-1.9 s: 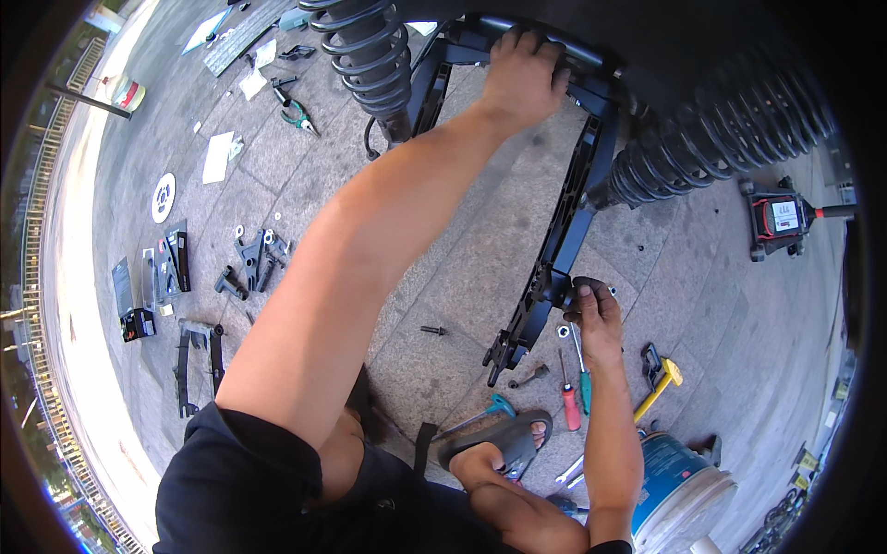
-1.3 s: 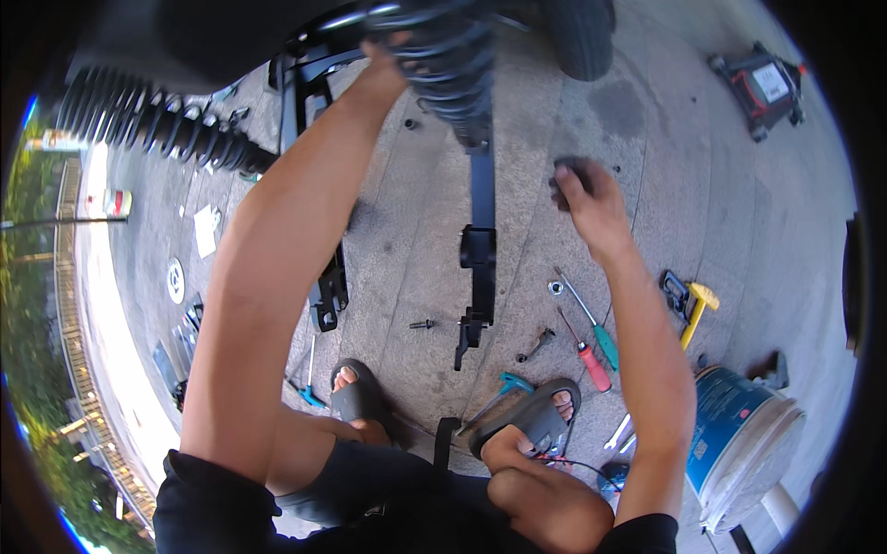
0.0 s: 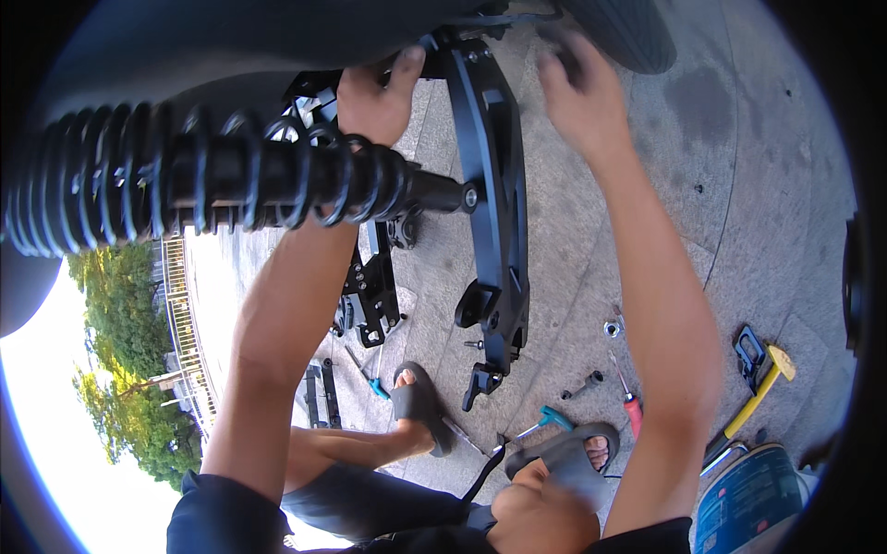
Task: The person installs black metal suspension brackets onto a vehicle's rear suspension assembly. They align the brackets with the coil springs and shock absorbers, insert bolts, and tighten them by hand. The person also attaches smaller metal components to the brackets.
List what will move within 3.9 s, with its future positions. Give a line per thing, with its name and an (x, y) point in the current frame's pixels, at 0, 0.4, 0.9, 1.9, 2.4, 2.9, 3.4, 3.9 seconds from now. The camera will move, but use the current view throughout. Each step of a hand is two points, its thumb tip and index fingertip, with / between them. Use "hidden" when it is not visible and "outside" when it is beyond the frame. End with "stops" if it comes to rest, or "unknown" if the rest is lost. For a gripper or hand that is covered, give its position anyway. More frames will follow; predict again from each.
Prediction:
black metal swingarm: (496, 194) (497, 214) stops
silver nut: (671, 263) (671, 263) (671, 263) (671, 263) (671, 263) (676, 262) (674, 240) (588, 99)
left hand: (422, 61)/(394, 41) (394, 274)/(393, 241) (417, 275)/(431, 255) (349, 91)/(363, 70) (363, 78)/(375, 60) (345, 83)/(351, 76) (311, 99)/(318, 89) (307, 106)/(313, 102)
right hand: (542, 62)/(544, 43) (570, 220)/(565, 205) (513, 205)/(524, 156) (504, 23)/(524, 9) (582, 68)/(588, 45) (680, 271)/(684, 247) (675, 245)/(676, 232) (589, 111)/(591, 97)

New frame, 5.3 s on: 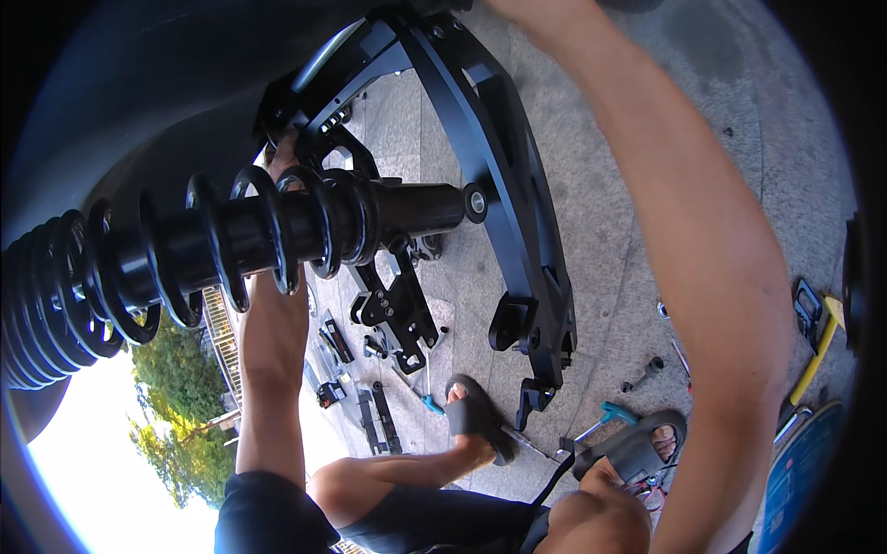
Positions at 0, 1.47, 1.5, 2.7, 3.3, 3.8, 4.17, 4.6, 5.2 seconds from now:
left hand: (287, 139)/(305, 128) (288, 134)/(301, 120) (289, 132)/(302, 118) (304, 140)/(310, 124) (312, 152)/(294, 129) (289, 161)/(303, 140) (279, 152)/(294, 131) (319, 138)/(314, 119) (318, 130)/(310, 112)

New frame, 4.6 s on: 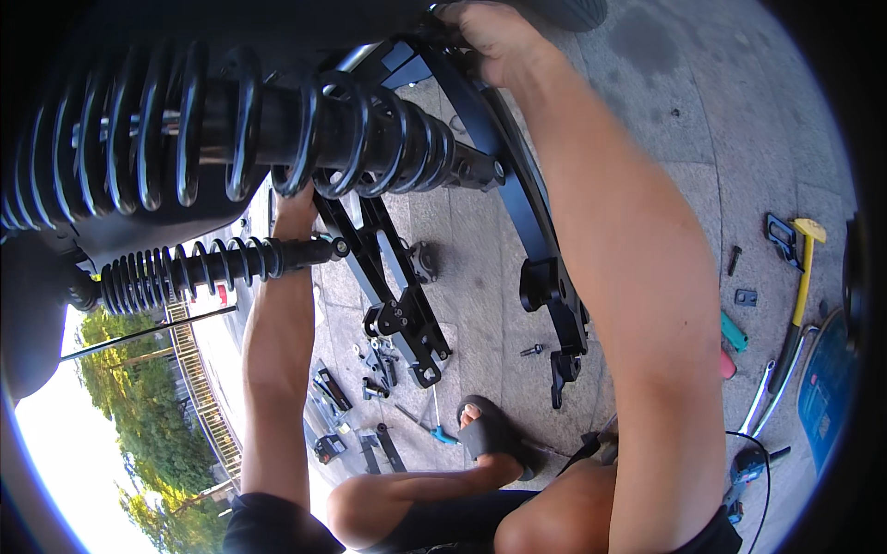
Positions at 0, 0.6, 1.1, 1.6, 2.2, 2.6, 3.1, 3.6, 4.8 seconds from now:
left hand: (319, 166)/(314, 148) (316, 161)/(308, 144) (322, 170)/(310, 145) (323, 165)/(312, 144) (319, 167)/(308, 148) (319, 167)/(309, 148) (317, 169)/(309, 150) (315, 167)/(309, 148) (295, 176)/(306, 154)
right hand: (431, 10)/(424, 19) (434, 1)/(427, 5) outside/(427, 2) (432, 6)/(439, 14) outside/(421, 8) outside/(422, 3) outside/(422, 3) outside/(428, 8) outside/(450, 7)

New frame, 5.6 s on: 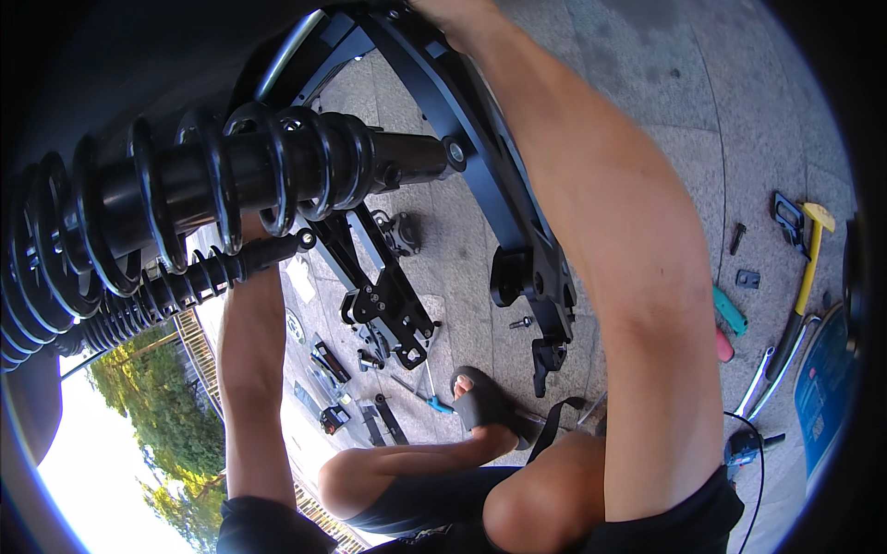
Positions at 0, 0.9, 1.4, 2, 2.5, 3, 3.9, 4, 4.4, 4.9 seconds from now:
left hand: (243, 183)/(258, 155) (229, 173)/(253, 154) (255, 153)/(272, 147) (263, 151)/(271, 149) (256, 151)/(256, 155) (252, 156)/(250, 157) (262, 161)/(251, 156) (263, 161)/(249, 156) (256, 159)/(254, 154) (265, 160)/(266, 154)

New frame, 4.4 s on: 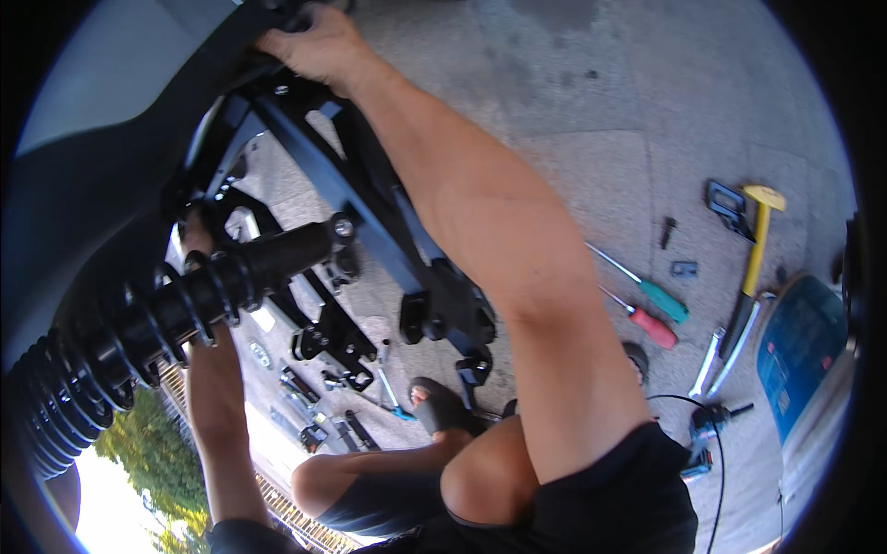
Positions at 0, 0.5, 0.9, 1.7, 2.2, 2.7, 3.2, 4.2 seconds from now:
black metal swingarm: (388, 229) (388, 229) (388, 229) (388, 229) (388, 229) (425, 200) (423, 198) (426, 188)
black coil-spring shock absorber: hidden hidden hidden hidden hidden (137, 351) (137, 351) (142, 326)
left hand: (198, 210)/(196, 203) (206, 210)/(207, 202) (206, 212)/(207, 203) (194, 206)/(197, 195) (189, 214)/(194, 203) (202, 225)/(207, 208) (340, 332)/(288, 273) (277, 287)/(251, 278)
right hand: (261, 40)/(282, 29) (252, 48)/(284, 44) (252, 44)/(280, 37) (258, 35)/(267, 38) (301, 59)/(327, 35) (494, 295)/(485, 283) (505, 276)/(485, 280) (524, 270)/(494, 280)

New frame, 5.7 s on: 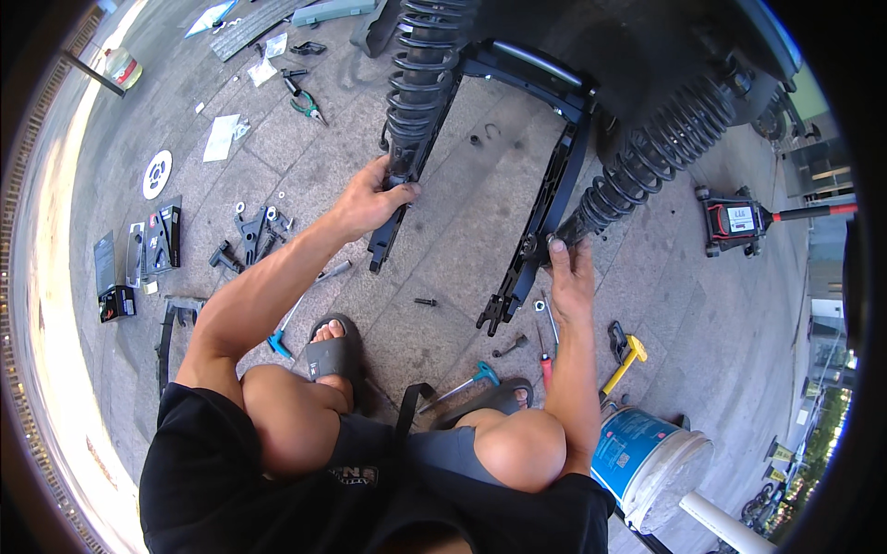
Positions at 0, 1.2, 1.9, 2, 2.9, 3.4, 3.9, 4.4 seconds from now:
black metal swingarm: (550, 201) (550, 201) (544, 216) (544, 215) (555, 213) (543, 245) (544, 214) (549, 201)
black coil-spring shock absorber: (654, 152) (653, 161) (621, 161) (623, 161) (641, 152) (557, 205) stops
black coil-spring shock absorber: (420, 76) (412, 92) (423, 82) stops
left hand: (416, 192)/(412, 170) (410, 201)/(408, 173) (518, 231)/(511, 250) (518, 228)/(514, 250) (555, 255)/(540, 224) (539, 238)/(530, 235) (536, 275)/(512, 242) (543, 278)/(517, 222)
right hand: (554, 242)/(563, 223) (559, 248)/(565, 228) (553, 247)/(559, 225) (552, 246)/(558, 224) (560, 255)/(564, 233) (564, 244)/(567, 229) (563, 318)/(569, 313) (552, 325)/(548, 312)

